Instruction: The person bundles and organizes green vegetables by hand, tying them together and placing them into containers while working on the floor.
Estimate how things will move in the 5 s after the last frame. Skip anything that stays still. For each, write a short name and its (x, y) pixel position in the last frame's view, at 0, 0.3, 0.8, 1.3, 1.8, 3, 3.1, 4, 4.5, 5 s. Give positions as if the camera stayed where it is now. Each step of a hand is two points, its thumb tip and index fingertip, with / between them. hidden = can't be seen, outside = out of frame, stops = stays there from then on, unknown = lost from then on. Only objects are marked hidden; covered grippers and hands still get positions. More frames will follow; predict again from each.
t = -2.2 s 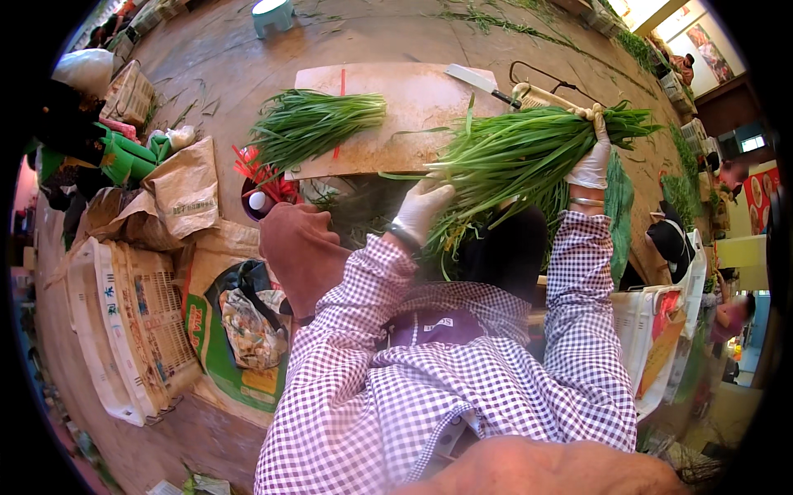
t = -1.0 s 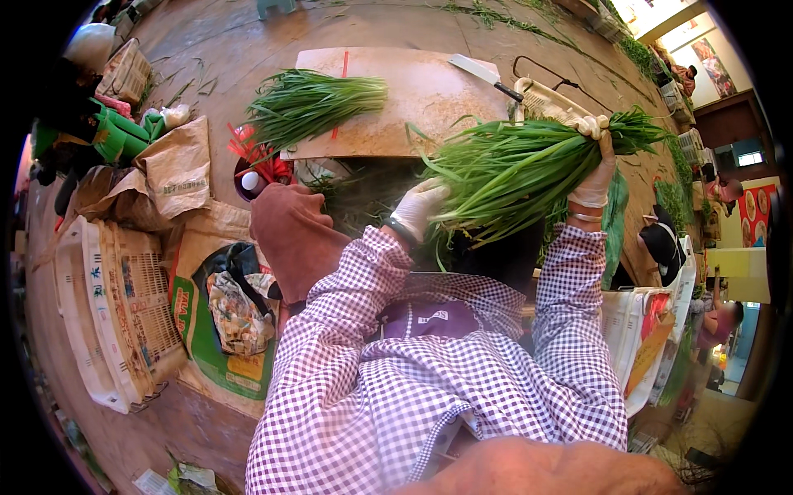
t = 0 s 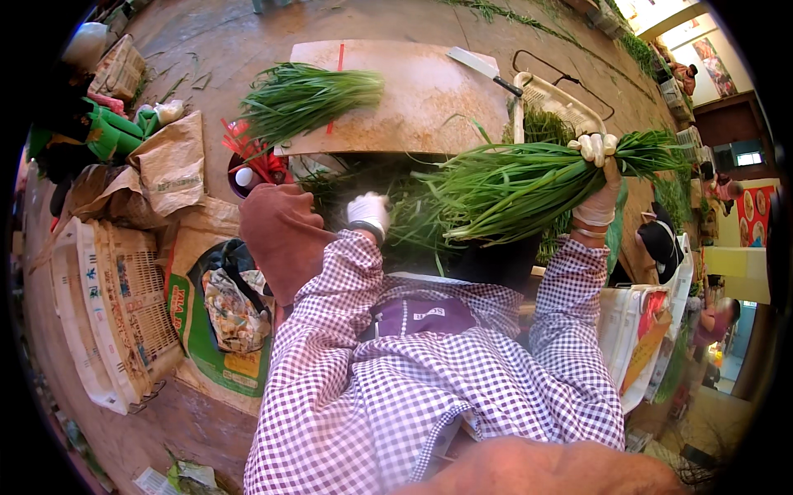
bunch of green garlic chives: (535, 183) (528, 184) (525, 185) (537, 186) (536, 188) (567, 186) (541, 183) (545, 185) (547, 189) (569, 185)
left hand: (382, 216)/(385, 202) (439, 201)/(439, 179) (429, 184)/(429, 182) (423, 192)/(423, 185) (447, 178)/(460, 176) (405, 194)/(408, 191) (436, 188)/(447, 182) (449, 190)/(460, 199) (425, 184)/(431, 197) (390, 243)/(388, 224)
right hand: (614, 164)/(610, 153) (607, 159)/(603, 150) (601, 159)/(599, 151) (623, 166)/(624, 157) (626, 167)/(627, 156) (673, 170)/(675, 170) (620, 137)/(618, 133) (616, 144)/(612, 141) (629, 147)/(626, 137) (656, 162)/(655, 155)

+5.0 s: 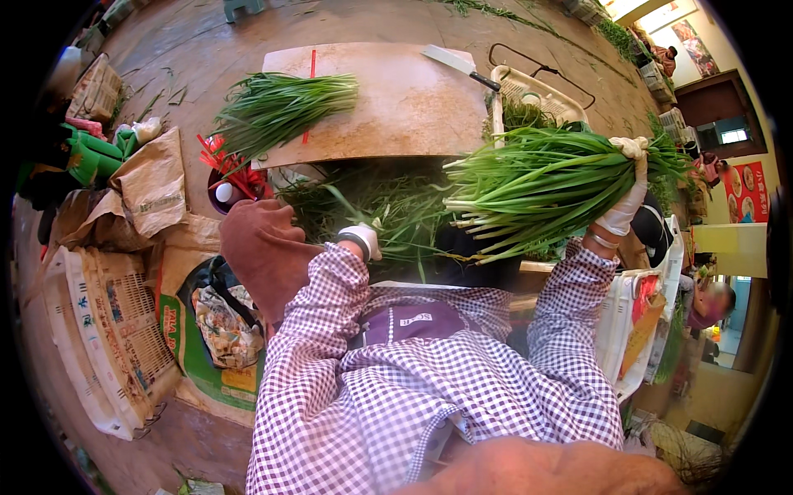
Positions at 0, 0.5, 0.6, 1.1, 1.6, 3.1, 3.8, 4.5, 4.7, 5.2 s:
bunch of green garlic chives: (555, 183) (535, 182) (534, 181) (531, 173) (527, 173) (527, 175) (554, 167) (528, 159) (525, 156) (527, 146)
left hand: (376, 249)/(374, 229) (433, 197)/(428, 187) (429, 196)/(425, 186) (426, 180)/(441, 183) (438, 179)/(449, 177) (435, 191)/(435, 186) (373, 199)/(378, 204) (414, 176)/(453, 190) (419, 184)/(454, 197) (417, 210)/(427, 213)
right hand: (645, 156)/(644, 148) (620, 142)/(617, 131) (618, 141)/(616, 130) (621, 137)/(619, 129) (618, 137)/(618, 127) (609, 133)/(606, 121) (645, 139)/(641, 130) (601, 117)/(594, 118) (596, 114)/(591, 115) (598, 100)/(591, 101)

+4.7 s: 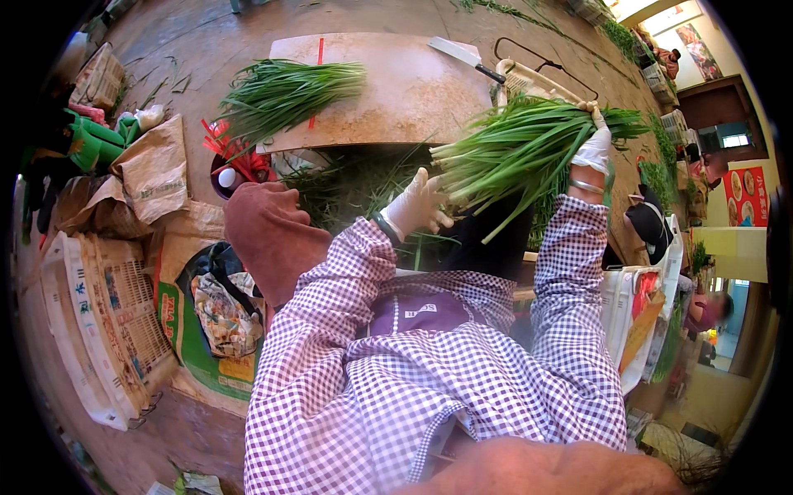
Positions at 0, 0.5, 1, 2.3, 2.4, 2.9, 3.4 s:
bunch of green garlic chives: (528, 145) (530, 135) (523, 130) (522, 137) (522, 136) (542, 135) (524, 137)
left hand: (424, 169)/(458, 183) (421, 196)/(431, 200) (434, 160)/(447, 153) (442, 164)/(451, 156) (441, 163)/(452, 155) (405, 185)/(403, 182) (440, 178)/(437, 169)
right hand: (597, 106)/(592, 106) (599, 93)/(593, 93) (595, 87)/(591, 86) (594, 92)/(589, 86) (596, 94)/(592, 87) (627, 103)/(624, 95) (597, 95)/(593, 87)

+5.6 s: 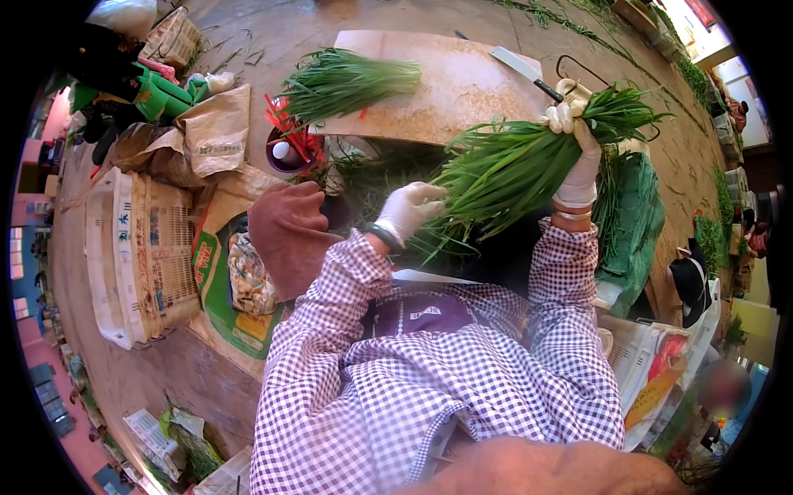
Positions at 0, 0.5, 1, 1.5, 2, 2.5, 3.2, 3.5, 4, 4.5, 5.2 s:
bunch of green garlic chives: (523, 161) (514, 163) (528, 170) (554, 167) (535, 166) (531, 173) (556, 173) (541, 176) (529, 173) (533, 168) (536, 159)
left hand: (439, 204)/(439, 195) (463, 217)/(466, 211) (463, 238)/(465, 227) (405, 250)/(405, 249) (468, 215)/(464, 202) (471, 210)/(476, 210) (448, 224)/(449, 206) (449, 202)/(473, 207) (458, 234)/(472, 207) (449, 220)/(458, 213) (470, 225)/(474, 208)
right hand: (580, 123)/(578, 115) (573, 122)/(568, 112) (594, 133)/(593, 125) (631, 147)/(630, 137) (606, 135)/(604, 124) (602, 137)/(600, 128) (640, 143)/(640, 136) (619, 131)/(612, 129) (591, 123)/(582, 123) (600, 114)/(590, 114) (606, 114)/(601, 112)

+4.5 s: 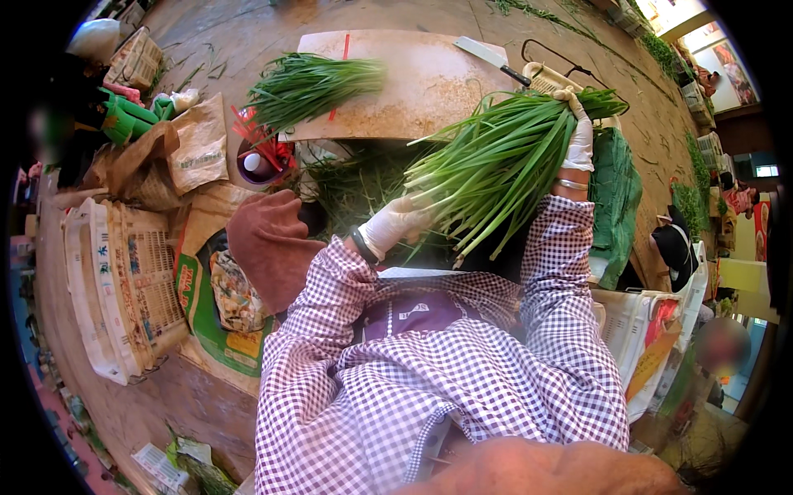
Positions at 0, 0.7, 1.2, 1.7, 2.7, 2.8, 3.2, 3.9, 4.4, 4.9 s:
bunch of green garlic chives: (508, 152) (511, 143) (508, 144) (524, 131) (522, 126) (517, 124) (507, 126) (501, 127) stops
left hand: (430, 213)/(438, 204) (451, 215)/(452, 198) (460, 209)/(461, 194) (424, 247)/(426, 231) (425, 222)/(424, 204) (433, 216)/(433, 200) (423, 202)/(428, 199) (407, 205)/(414, 211) (403, 217)/(400, 214) (417, 186)/(391, 154)
right hand: (571, 93)/(561, 94) (577, 92)/(571, 91) (573, 94)/(564, 94) (596, 90)/(593, 88) (574, 74)/(571, 72) (570, 73)/(568, 71) (565, 72)/(561, 72) (558, 70)/(555, 67) (555, 72)/(551, 68) (500, 70)/(497, 65)

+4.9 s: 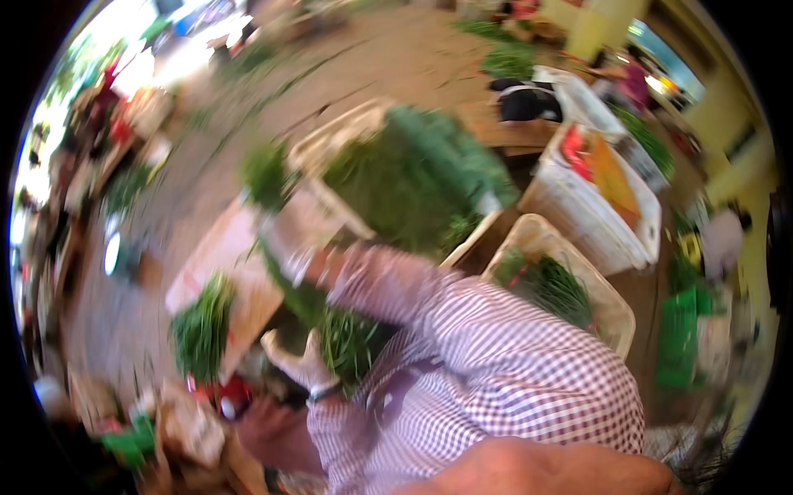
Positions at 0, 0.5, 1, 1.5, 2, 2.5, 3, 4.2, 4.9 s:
bunch of green garlic chives: (287, 254) (267, 325) (264, 380) (281, 401) (269, 400) (269, 421) (270, 422) stops
left hand: (309, 333)/(273, 335) (269, 307)/(225, 318) (254, 325)/(222, 329) (254, 336)/(236, 330) (239, 368)/(235, 356) (240, 469)/(232, 455) (241, 464)/(234, 458) stops
right hand: (248, 229)/(246, 224) (236, 349)/(217, 326) (268, 352)/(247, 323) (292, 368)/(290, 359) (283, 374)/(274, 366) (293, 331)/(301, 343) (304, 306)/(313, 318) (299, 380)/(299, 377) (284, 366)/(280, 362)

